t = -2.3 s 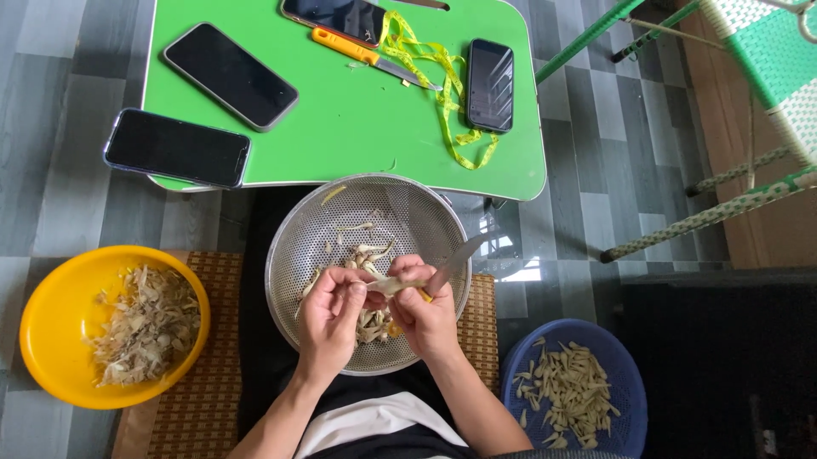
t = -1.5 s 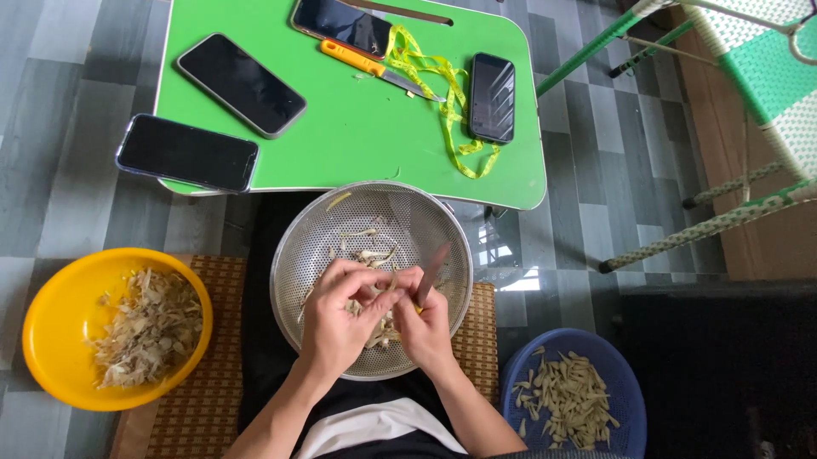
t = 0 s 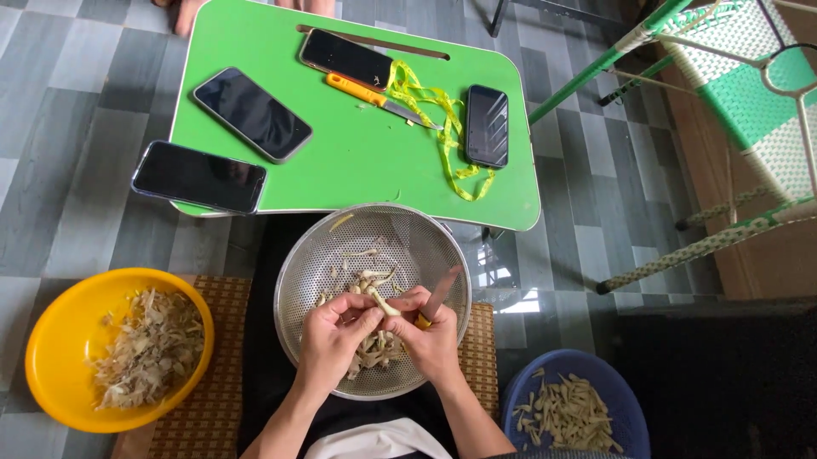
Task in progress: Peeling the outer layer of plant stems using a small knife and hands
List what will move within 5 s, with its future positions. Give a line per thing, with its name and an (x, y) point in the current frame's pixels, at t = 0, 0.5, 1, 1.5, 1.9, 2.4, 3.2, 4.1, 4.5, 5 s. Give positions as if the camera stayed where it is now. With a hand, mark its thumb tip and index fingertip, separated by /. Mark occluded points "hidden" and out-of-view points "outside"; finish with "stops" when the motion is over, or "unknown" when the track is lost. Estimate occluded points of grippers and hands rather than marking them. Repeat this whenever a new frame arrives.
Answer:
small knife with yellow handle: (429, 310) (423, 315) (421, 319) (439, 326) (449, 308) (442, 310) (424, 323) (405, 347) (399, 352) (408, 343)
pale plant stem with plump bulb: (383, 303) (381, 309) (382, 309) (392, 311) (419, 299) (405, 309) (384, 320) (391, 318) (380, 314) (372, 329)
left hand: (380, 314)/(381, 308) (379, 319)/(379, 319) (374, 311)/(365, 315) (370, 320)/(364, 324) (356, 308)/(355, 308) (390, 331)/(389, 292) (368, 303)/(375, 311) (368, 313)/(359, 310) (392, 329)/(389, 303) (390, 336)/(384, 314)
right hand: (386, 324)/(387, 310) (385, 319)/(384, 309) (383, 322)/(383, 301) (407, 315)/(401, 309) (429, 294)/(420, 290) (419, 300)/(414, 309) (401, 312)/(394, 321) (398, 325)/(399, 331) (410, 319)/(383, 343) (411, 344)/(391, 305)

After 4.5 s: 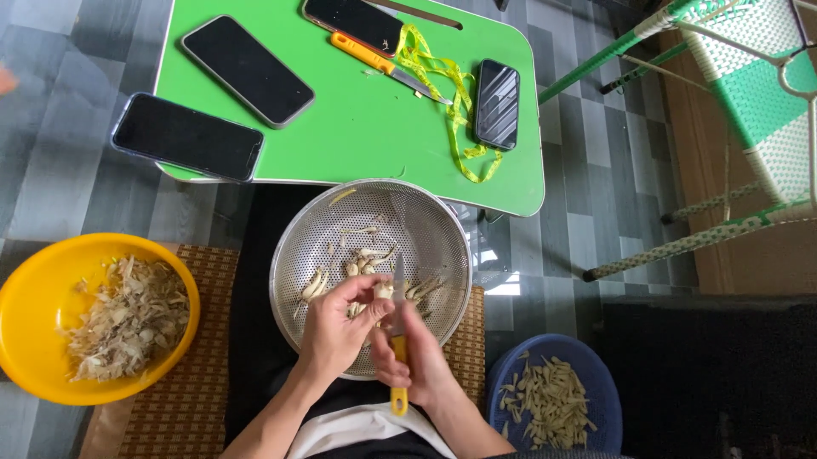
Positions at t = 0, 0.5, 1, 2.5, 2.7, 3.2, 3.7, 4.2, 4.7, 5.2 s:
small knife with yellow handle: (398, 331) (413, 324) (406, 317) (397, 330) (400, 333) (394, 326) (396, 319) (398, 339) (398, 333) (396, 312)
pale plant stem with plump bulb: (382, 293) (374, 308) (374, 302) (370, 307) (372, 307) (372, 308) (378, 316) (371, 312) (374, 316) (387, 318)
left hand: (395, 309)/(391, 282) (392, 316)/(386, 293) (384, 307)/(377, 299) (380, 319)/(372, 300) (379, 320)/(372, 304) (381, 321)/(371, 314) (384, 324)/(375, 315) (378, 327)/(365, 317) (381, 329)/(367, 320) (392, 330)/(381, 321)
right hand: (410, 299)/(382, 322) (416, 326)/(396, 285) (406, 321)/(390, 288) (404, 338)/(391, 297) (404, 340)/(388, 300) (397, 335)/(385, 306) (403, 324)/(391, 309) (404, 345)/(392, 303) (401, 339)/(387, 311) (399, 322)/(393, 306)

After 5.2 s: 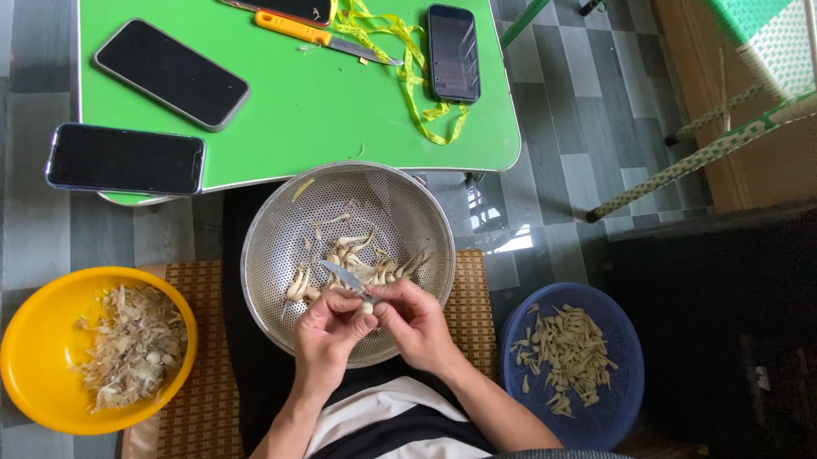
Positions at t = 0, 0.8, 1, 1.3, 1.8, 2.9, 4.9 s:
small knife with yellow handle: (371, 300) (384, 322) (387, 322) (390, 322) (392, 323) (396, 315) hidden
pale plant stem with plump bulb: (364, 307) (349, 298) (354, 301) (354, 303) (358, 304) (357, 303) hidden
left hand: (371, 319)/(360, 311) (345, 307)/(352, 294) (351, 311)/(357, 294) stops
right hand: (375, 310)/(369, 294) (396, 322)/(381, 270) (391, 329)/(366, 289) (394, 326)/(367, 302) (400, 323)/(377, 287) (402, 320)/(380, 286) unknown

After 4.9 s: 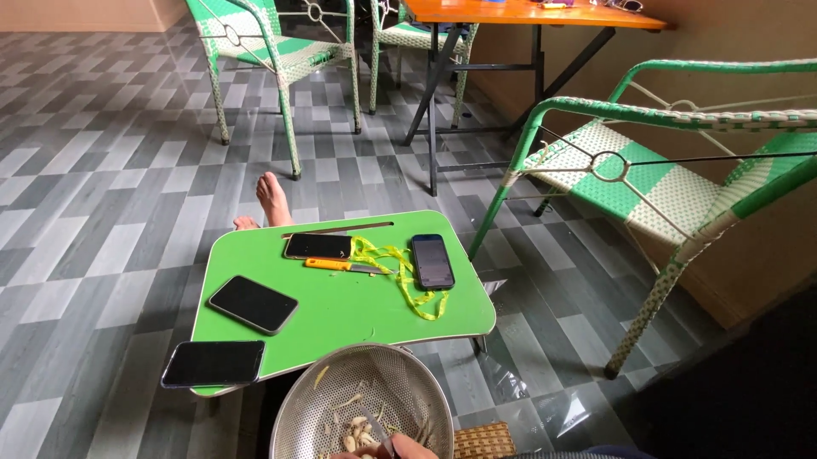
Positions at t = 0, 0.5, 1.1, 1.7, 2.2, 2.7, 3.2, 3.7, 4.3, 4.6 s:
small knife with yellow handle: hidden (402, 452) (421, 451) outside outside (391, 455) (413, 437) outside outside (426, 450)
pale plant stem with plump bulb: hidden (375, 452) outside outside outside outside outside outside hidden hidden

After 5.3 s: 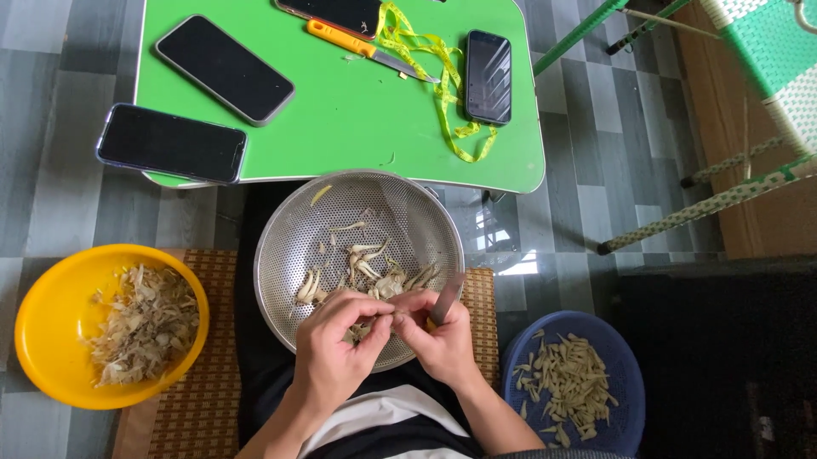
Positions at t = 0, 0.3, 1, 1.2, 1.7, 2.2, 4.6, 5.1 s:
small knife with yellow handle: (438, 315) (424, 332) (433, 313) (433, 316) (427, 323) (435, 308) (433, 315) (423, 320)
left hand: (388, 315)/(389, 312) (385, 323)/(385, 323) (387, 322)/(388, 317) (387, 325)/(384, 318) (380, 325)/(380, 325) (378, 327)/(373, 333) unknown
right hand: (393, 317)/(394, 316) (387, 325)/(395, 325) (390, 320)/(394, 324) (391, 318)/(395, 322) (386, 321)/(389, 324) (403, 313)/(398, 320) (395, 320)/(383, 311) (379, 321)/(377, 317)

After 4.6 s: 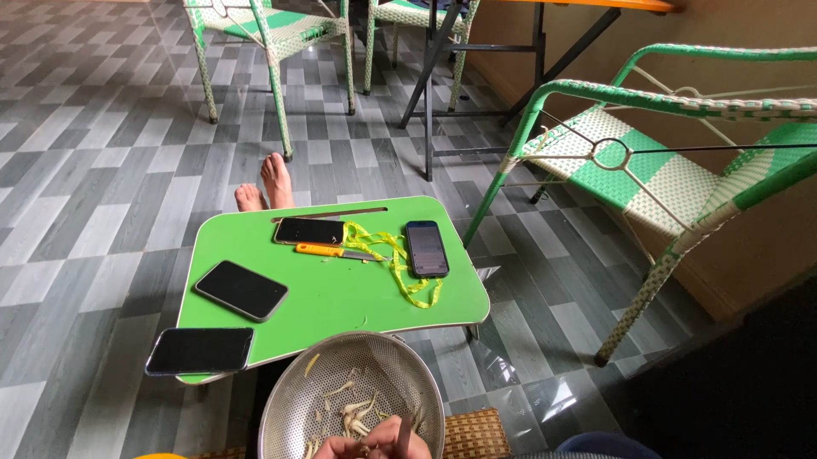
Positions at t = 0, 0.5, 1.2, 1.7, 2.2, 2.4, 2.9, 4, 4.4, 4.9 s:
small knife with yellow handle: (403, 440) (400, 451) (403, 431) (404, 426) (398, 433) (401, 428) (400, 434) (412, 452) (420, 427) (407, 452)
right hand: (370, 450)/(363, 447) outside/(361, 457) (381, 433)/(384, 434) (376, 437)/(377, 442) (375, 441)/(375, 445) (375, 434)/(377, 442) (370, 442)/(368, 444) (385, 438)/(382, 440) (391, 427)/(384, 427) (370, 447)/(365, 445)

